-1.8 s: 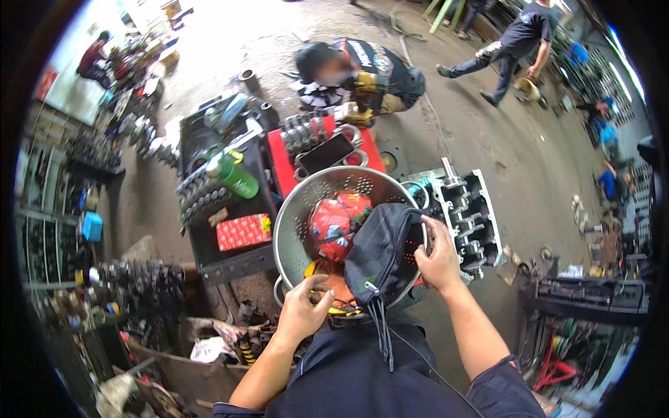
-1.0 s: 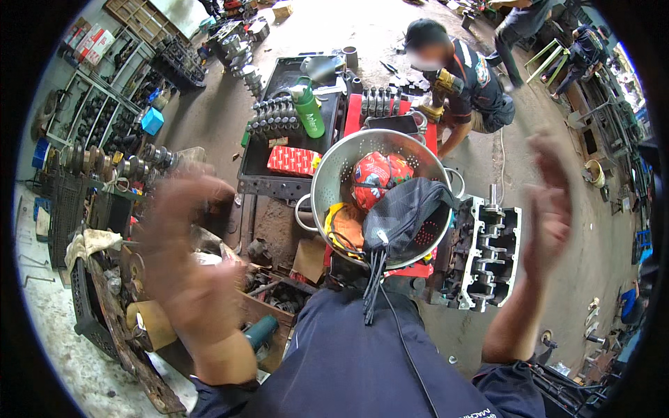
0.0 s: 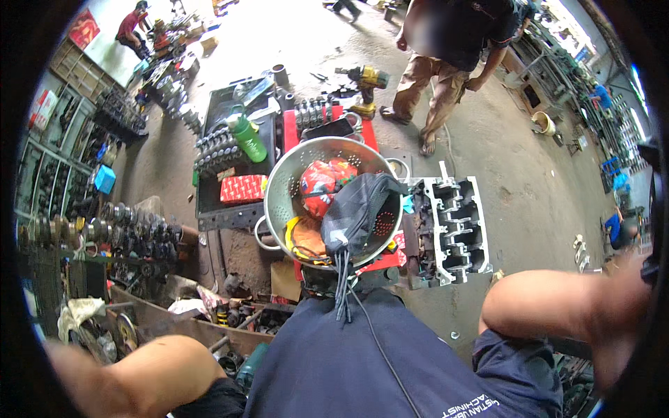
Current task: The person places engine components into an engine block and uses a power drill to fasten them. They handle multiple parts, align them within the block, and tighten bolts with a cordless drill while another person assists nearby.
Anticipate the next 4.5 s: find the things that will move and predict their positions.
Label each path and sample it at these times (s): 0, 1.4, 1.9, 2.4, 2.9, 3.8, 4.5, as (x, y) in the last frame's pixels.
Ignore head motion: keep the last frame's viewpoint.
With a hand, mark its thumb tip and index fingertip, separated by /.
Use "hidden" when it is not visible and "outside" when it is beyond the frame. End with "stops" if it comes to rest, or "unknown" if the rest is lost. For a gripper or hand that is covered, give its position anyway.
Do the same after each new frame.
black waist pouch with cables: (358, 212) (455, 170) (500, 261) (480, 320) (446, 357) hidden (447, 371)
left hand: (57, 250)/(43, 231) (355, 258)/(349, 241) (432, 296)/(422, 265) (453, 309)/(449, 296) (295, 328)/(294, 325) (295, 409)/(292, 406) (290, 353)/(286, 347)

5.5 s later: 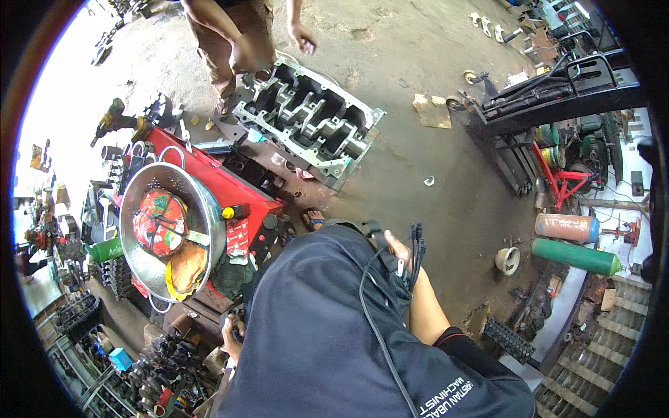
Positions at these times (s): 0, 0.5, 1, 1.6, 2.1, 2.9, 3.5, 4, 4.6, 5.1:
black waist pouch with cables: (395, 274) (378, 261) (374, 267) (370, 264) (360, 255) (368, 277) (343, 248) (327, 255) (305, 263) (365, 225)
left hand: (238, 325)/(227, 315) (257, 263)/(241, 251) (316, 250)/(316, 211) (305, 243)/(291, 237) (309, 241)/(298, 236) (322, 251)/(312, 244) (325, 254)/(317, 241) (329, 258)/(326, 247) (200, 197)/(207, 197) (256, 128)/(263, 132)
right hand: (384, 235)/(372, 241) (350, 227)/(340, 222) (341, 241)/(328, 234) (379, 228)/(373, 228) (311, 318)/(283, 274) outside (338, 240)/(338, 210) (331, 267)/(333, 231) (314, 280)/(318, 257) (306, 271)/(300, 245)

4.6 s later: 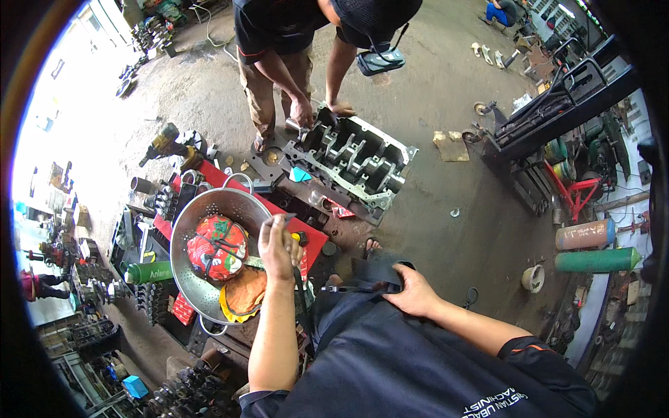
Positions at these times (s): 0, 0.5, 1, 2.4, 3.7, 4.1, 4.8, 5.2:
black waist pouch with cables: (376, 276) (423, 240) (442, 218) (424, 220) hidden hidden hidden hidden
left hand: (276, 218)/(283, 219) (327, 160)/(332, 164) (349, 156)/(353, 161) (323, 235)/(323, 235) (416, 275)/(403, 273) (435, 248)/(405, 234) (445, 161)/(430, 158) (239, 233)/(238, 235)
right hand: (381, 293)/(383, 273) (376, 283)/(366, 263) (410, 278)/(396, 261) (424, 273)/(408, 269) (421, 281)/(393, 258) (492, 169)/(458, 150) (484, 207)/(461, 189) (458, 207)/(437, 188)

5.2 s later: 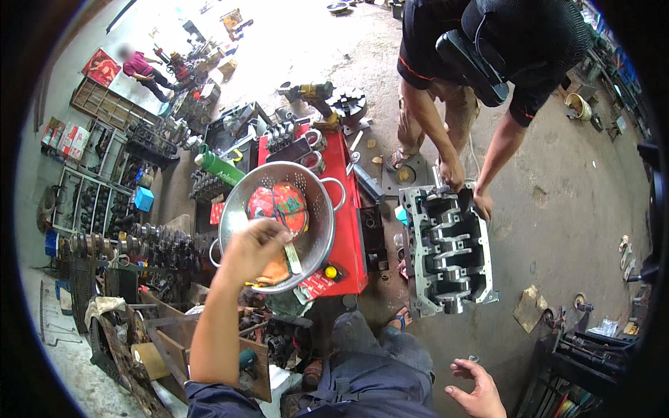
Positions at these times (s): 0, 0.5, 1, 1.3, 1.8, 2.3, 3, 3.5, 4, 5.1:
metal main bearing cap: (271, 141) (271, 141) (276, 145) (279, 145) (266, 143) (215, 157) (332, 329) (497, 368) (480, 358) (459, 277)
left hand: (287, 236)/(286, 236) (262, 145)/(257, 148) (278, 147)/(274, 152) (280, 144)/(273, 145) (269, 147)/(259, 149) (212, 158)/(211, 161) (293, 322)/(303, 284) (478, 389)/(504, 363) (469, 369)/(497, 330) (456, 282)/(457, 267)
right hand: (448, 391)/(457, 361) (388, 365)/(404, 339) (364, 354)/(383, 334) (364, 350)/(384, 331) (364, 354)/(384, 336) (370, 335)/(387, 314) (495, 363)/(505, 337) (499, 395)/(533, 348) (492, 374)/(507, 351) (472, 282)/(473, 268)

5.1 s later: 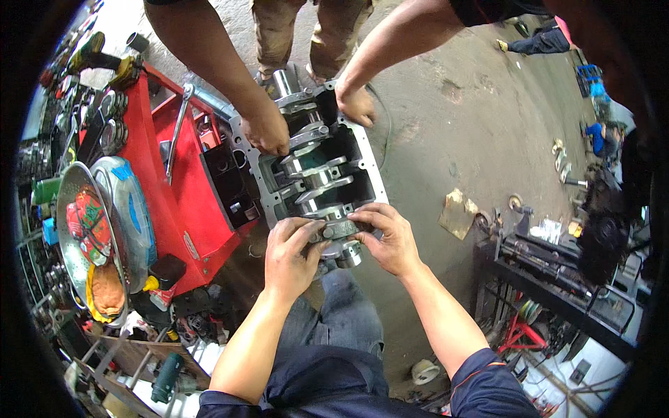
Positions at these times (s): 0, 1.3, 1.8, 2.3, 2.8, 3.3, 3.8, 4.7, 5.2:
metal main bearing cap: (337, 229) (321, 189) (322, 179) stops
metal main bearing cap: (90, 116) (90, 116) (90, 116) (100, 116) (77, 126) (47, 231) (355, 264) (345, 251) hidden
left hand: (326, 246)/(320, 225) (298, 210)/(293, 188) (61, 144)/(63, 145) (99, 115)/(97, 127) (84, 124)/(82, 126) (46, 267)/(37, 242) (344, 280)/(341, 261) (345, 266)/(338, 245) (69, 159)/(68, 159)
right hand: (355, 239)/(352, 218) (360, 194)/(364, 167) (315, 246)/(314, 227) (280, 257)/(281, 242) (259, 260)/(264, 245) (316, 311)/(316, 303) (368, 318)/(372, 308) (380, 320)/(383, 309) (255, 271)/(251, 250)

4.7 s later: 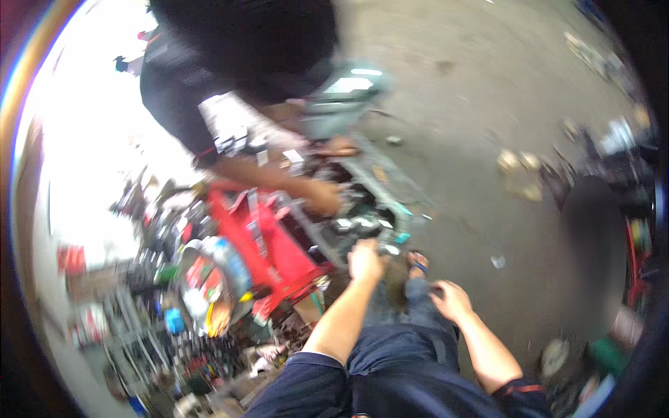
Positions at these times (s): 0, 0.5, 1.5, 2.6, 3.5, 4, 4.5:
metal main bearing cap: (187, 218) (187, 218) (177, 227) (323, 236) (358, 225) stops
yellow and black cordless impact wrench: (176, 190) (176, 190) (173, 189) (427, 279) (480, 302) (402, 287) (291, 315)
left hand: (385, 258)/(374, 245) (182, 243)/(181, 244) (181, 232)/(179, 232) (321, 250)/(314, 238) (366, 241)/(350, 223) (394, 311)/(385, 274) (311, 318)/(309, 304)
right hand: (430, 297)/(432, 287) (290, 265)/(288, 256) (177, 194)/(173, 178) (432, 305)/(452, 271) (477, 322)/(500, 297) (389, 311)/(425, 286) (382, 228)/(371, 210)

